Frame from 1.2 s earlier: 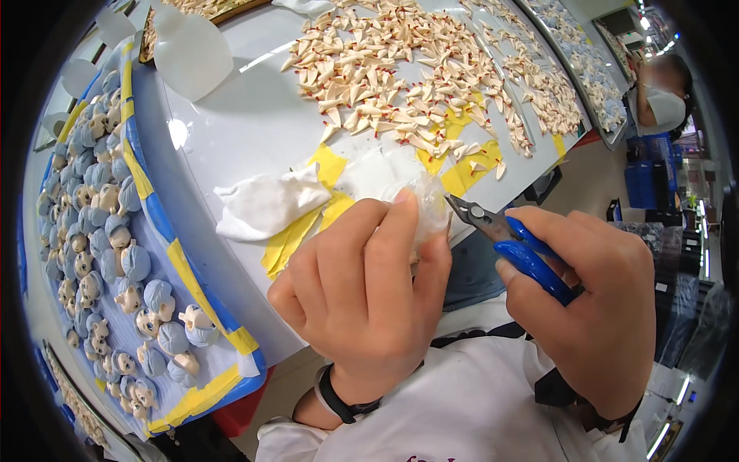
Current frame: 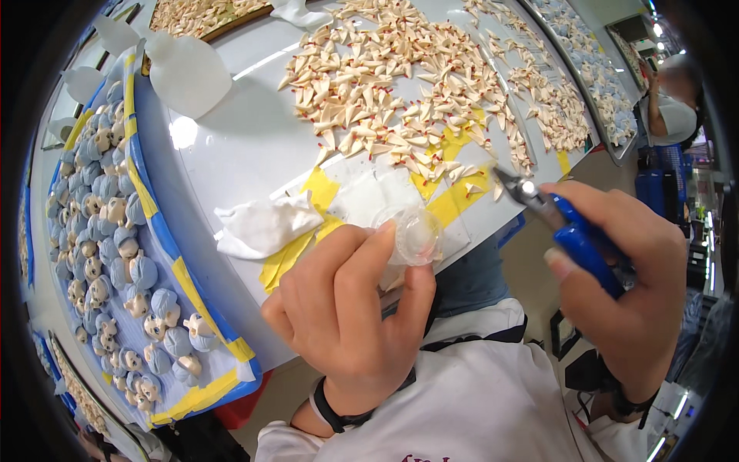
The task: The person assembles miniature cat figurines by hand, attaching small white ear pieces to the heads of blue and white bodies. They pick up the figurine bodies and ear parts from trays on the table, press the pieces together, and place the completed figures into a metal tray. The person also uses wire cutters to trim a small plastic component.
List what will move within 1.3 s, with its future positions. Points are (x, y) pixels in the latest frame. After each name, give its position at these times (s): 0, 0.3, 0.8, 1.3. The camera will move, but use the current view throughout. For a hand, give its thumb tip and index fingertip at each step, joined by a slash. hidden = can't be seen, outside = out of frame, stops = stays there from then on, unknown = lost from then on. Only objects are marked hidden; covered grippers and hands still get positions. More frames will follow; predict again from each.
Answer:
blue-handled wire cutters: (562, 225) (531, 241) (538, 236) (558, 232)
left hand: (405, 256)/(384, 225) (403, 263)/(376, 229) (316, 285)/(290, 251) (273, 261)/(235, 231)
right hand: (570, 269)/(569, 195) (552, 274)/(535, 203) (567, 265)/(544, 186) (584, 268)/(565, 182)

